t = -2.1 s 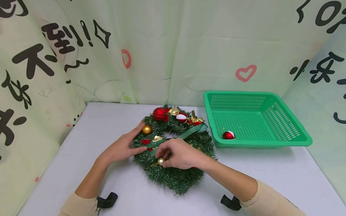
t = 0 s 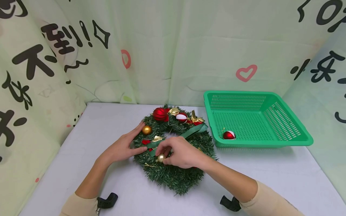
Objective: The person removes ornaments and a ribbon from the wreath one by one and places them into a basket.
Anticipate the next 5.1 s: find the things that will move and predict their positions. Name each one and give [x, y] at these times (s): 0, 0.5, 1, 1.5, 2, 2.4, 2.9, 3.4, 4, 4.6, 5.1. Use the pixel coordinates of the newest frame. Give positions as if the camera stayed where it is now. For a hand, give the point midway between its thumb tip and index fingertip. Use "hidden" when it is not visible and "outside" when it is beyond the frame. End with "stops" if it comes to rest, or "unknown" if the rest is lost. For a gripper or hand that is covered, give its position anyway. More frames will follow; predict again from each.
small pale gold ball ornament: [161, 158] [163, 152] [167, 147] [172, 141] [180, 135] [188, 129] [202, 118] [215, 112] [226, 106] [231, 106] [228, 111]
right hand: [166, 159] [168, 153] [172, 147] [176, 142] [183, 136] [189, 132] [201, 124] [214, 118] [228, 113] [233, 112] [231, 117]

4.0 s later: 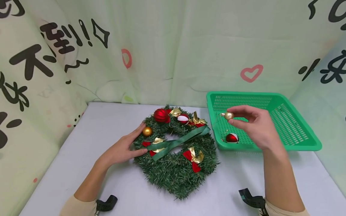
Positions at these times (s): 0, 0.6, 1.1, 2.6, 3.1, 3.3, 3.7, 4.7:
small pale gold ball ornament: [229, 116] [235, 115] [232, 120] [226, 130] [225, 131] [219, 117] stops
right hand: [232, 115] [237, 115] [234, 119] [227, 129] stops

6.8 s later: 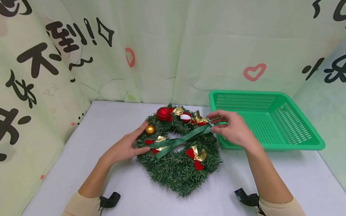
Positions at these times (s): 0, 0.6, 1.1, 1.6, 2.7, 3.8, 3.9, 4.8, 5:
dark green ribbon: [183, 139] [183, 139] [183, 139] [183, 139] [183, 138] [183, 136] [184, 135] [188, 130] [189, 128]
right hand: [212, 123] [209, 127] [208, 130] [210, 130] [207, 131] [207, 123] [207, 122] [219, 113] [221, 112]

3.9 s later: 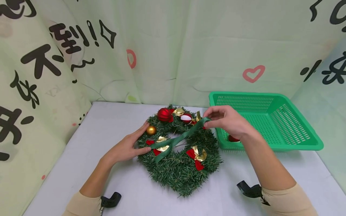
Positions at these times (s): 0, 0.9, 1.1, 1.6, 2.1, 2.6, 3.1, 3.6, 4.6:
dark green ribbon: [184, 136] [189, 130] [190, 128] [197, 123] [215, 131] [222, 121] [233, 116] [244, 106] hidden
right hand: [207, 123] [219, 113] [222, 112] [230, 109] [241, 105] [254, 97] [265, 88] [277, 81] unknown

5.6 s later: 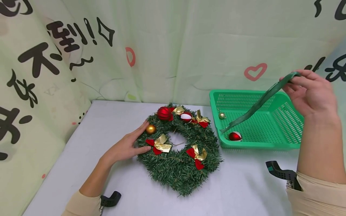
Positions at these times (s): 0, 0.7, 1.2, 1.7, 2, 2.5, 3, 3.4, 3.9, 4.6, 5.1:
dark green ribbon: [258, 105] [257, 109] [257, 112] [255, 117] [253, 118] [248, 118] [242, 121] [239, 126] [236, 128] stops
right hand: [294, 74] [287, 82] [286, 86] [279, 91] [269, 94] [261, 96] [249, 102] [241, 112] [241, 113] [237, 113] [233, 113]

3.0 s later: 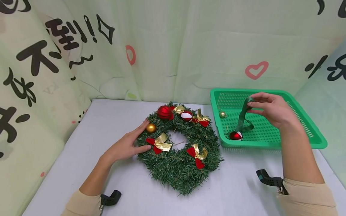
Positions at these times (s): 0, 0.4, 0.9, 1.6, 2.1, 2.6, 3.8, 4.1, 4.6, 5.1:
dark green ribbon: [244, 120] [241, 125] [238, 128] stops
right hand: [250, 101] [242, 111] [242, 112] [238, 112] [234, 112] [225, 111] [207, 106] [203, 104] [196, 101] [192, 105]

